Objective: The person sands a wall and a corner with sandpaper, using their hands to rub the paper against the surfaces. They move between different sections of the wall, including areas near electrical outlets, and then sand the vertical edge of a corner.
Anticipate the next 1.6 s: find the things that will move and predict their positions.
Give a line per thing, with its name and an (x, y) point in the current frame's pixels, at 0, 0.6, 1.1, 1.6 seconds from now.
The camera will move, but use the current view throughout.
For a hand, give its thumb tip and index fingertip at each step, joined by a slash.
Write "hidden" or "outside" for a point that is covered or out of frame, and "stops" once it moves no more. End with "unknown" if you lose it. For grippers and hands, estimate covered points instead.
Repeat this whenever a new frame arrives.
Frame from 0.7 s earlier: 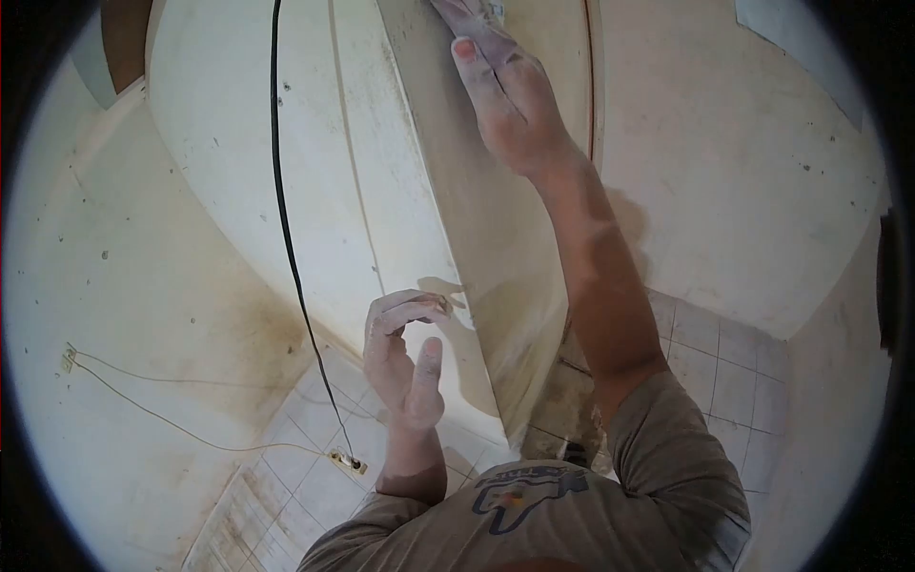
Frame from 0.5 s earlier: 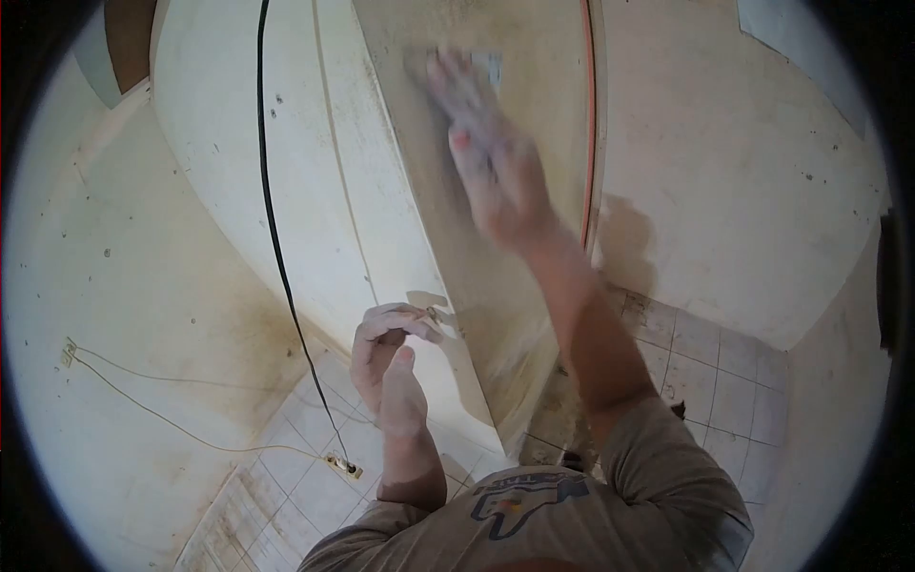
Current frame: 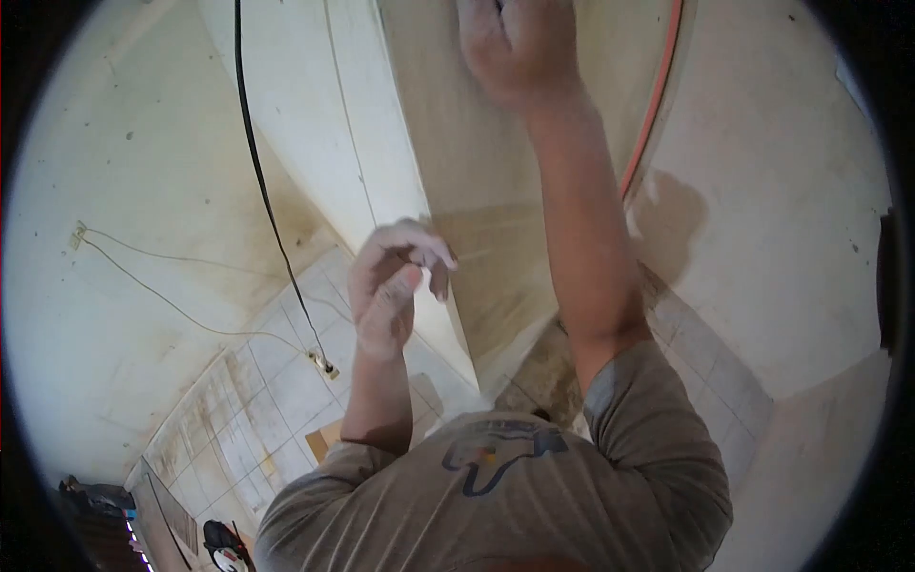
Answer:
left hand: (411, 273)/(430, 243) (511, 72)/outside unknown
right hand: outside outside outside (526, 33)/outside

